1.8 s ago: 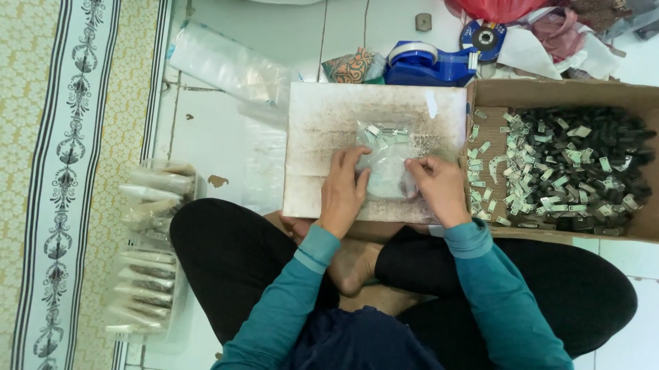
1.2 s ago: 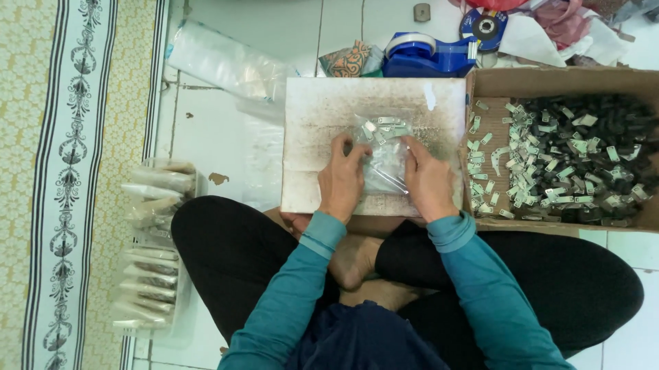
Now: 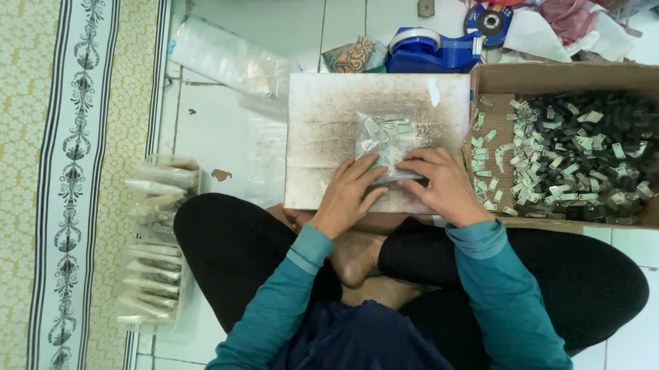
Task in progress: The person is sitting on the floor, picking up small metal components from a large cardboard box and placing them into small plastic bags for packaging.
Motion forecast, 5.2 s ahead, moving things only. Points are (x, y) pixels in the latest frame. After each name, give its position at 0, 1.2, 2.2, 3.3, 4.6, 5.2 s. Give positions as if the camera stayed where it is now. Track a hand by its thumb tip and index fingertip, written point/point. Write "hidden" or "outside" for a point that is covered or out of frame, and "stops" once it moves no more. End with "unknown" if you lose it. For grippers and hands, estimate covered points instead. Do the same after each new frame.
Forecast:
left hand: (386, 189)/(387, 167) (375, 169)/(377, 152) (377, 162)/(376, 144) (381, 163)/(380, 159) (380, 164)/(390, 146) (379, 170)/(393, 149)
right hand: (399, 183)/(399, 167) (398, 161)/(401, 150) (398, 158)/(402, 142) (398, 159)/(396, 153) (397, 149)/(396, 143) (469, 39)/(464, 35)

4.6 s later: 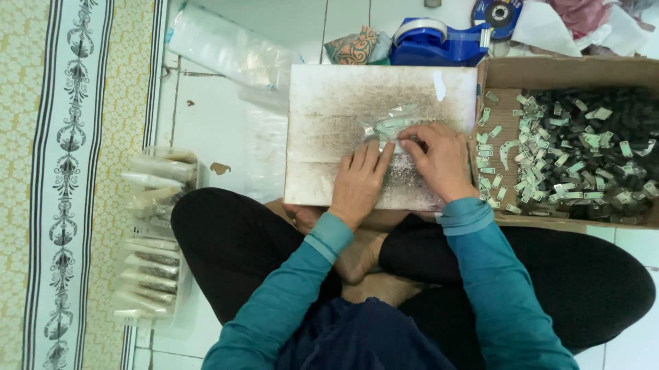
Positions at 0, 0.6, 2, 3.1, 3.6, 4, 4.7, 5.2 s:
small clear plastic bag of metal parts: (390, 128) (391, 129) (392, 126) (381, 128) (382, 129) (385, 130) (382, 137) (184, 197)
strip of clear tape: hidden hidden (505, 28) (387, 122) hidden hidden hidden hidden
left hand: (383, 160)/(393, 142) (381, 166)/(396, 145) (380, 162)/(395, 144) (387, 160)/(393, 151) (386, 166)/(387, 163) (387, 165)/(395, 151) (370, 160)/(372, 137) (162, 193)/(176, 181)
right hand: (400, 144)/(400, 138) (476, 32)/(472, 27) (507, 36)/(517, 18) (396, 137)/(386, 121) (399, 139)/(388, 120) (397, 136)/(392, 102) (395, 137)/(409, 135) (192, 201)/(179, 203)

